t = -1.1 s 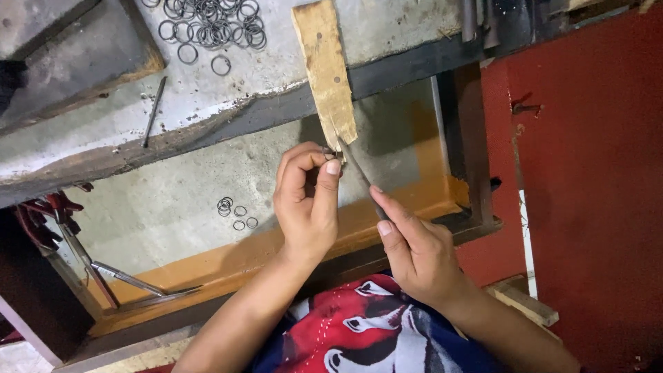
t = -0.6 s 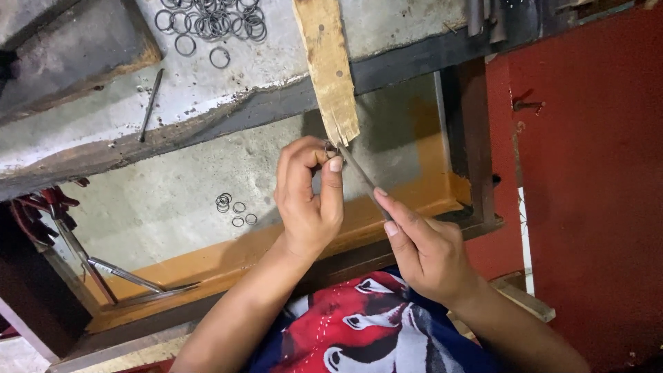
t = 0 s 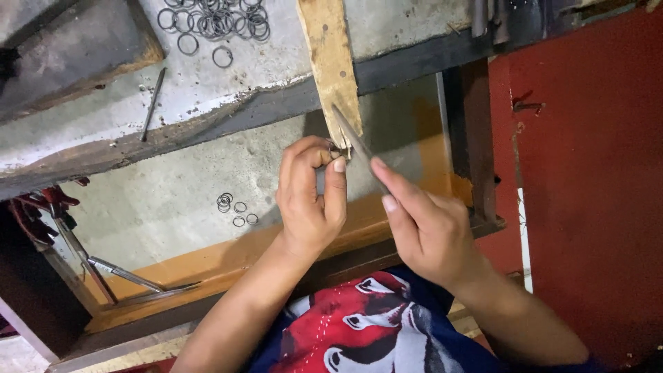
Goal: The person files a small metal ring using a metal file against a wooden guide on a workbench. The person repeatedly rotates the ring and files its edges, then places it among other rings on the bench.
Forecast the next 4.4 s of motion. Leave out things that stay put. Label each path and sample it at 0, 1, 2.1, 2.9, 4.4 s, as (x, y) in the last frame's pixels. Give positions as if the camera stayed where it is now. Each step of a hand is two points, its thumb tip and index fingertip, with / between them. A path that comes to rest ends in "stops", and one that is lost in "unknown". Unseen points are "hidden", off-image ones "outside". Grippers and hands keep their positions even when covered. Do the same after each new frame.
long metal hand file: (364, 153) (384, 183) (377, 184) (366, 205) (353, 209)
small metal ring: (337, 150) (359, 241) (360, 260) (369, 293) (378, 300)
left hand: (337, 160)/(333, 162) (353, 252)/(360, 250) (361, 268)/(356, 271) (380, 306)/(364, 311) (389, 339)/(364, 316)
right hand: (389, 200)/(370, 165) (373, 251)/(377, 237) (379, 269)/(377, 257) (384, 281)/(376, 282) (370, 287)/(381, 294)

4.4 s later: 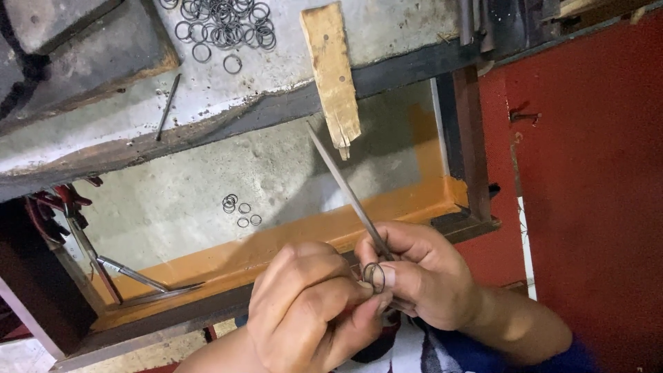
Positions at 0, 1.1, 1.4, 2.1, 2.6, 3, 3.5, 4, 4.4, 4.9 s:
long metal hand file: (351, 197) (393, 177) (392, 217) (389, 208) (386, 225) (378, 232) (405, 217) (386, 217) (408, 254) (391, 231)
small metal ring: (374, 277) (354, 253) (358, 255) (359, 255) (360, 255) (363, 261) (375, 267) (373, 281) (381, 296) (378, 289)
left hand: (382, 302)/(360, 287) (348, 265)/(343, 269) (343, 258)/(346, 263) (352, 262)/(350, 253) (350, 257)/(354, 255) (355, 264)/(354, 260) (377, 295)/(365, 268) (374, 302)/(362, 281) (351, 312)/(370, 298) (386, 313)/(371, 298)
right hand: (367, 268)/(378, 278) (378, 258)/(377, 253) (374, 268)/(362, 235) (374, 264)/(368, 247) (373, 266)/(371, 250) (375, 270)/(374, 252) (386, 261)/(377, 251) (376, 268)/(370, 271) (388, 288)/(375, 279) (381, 278)/(373, 287)

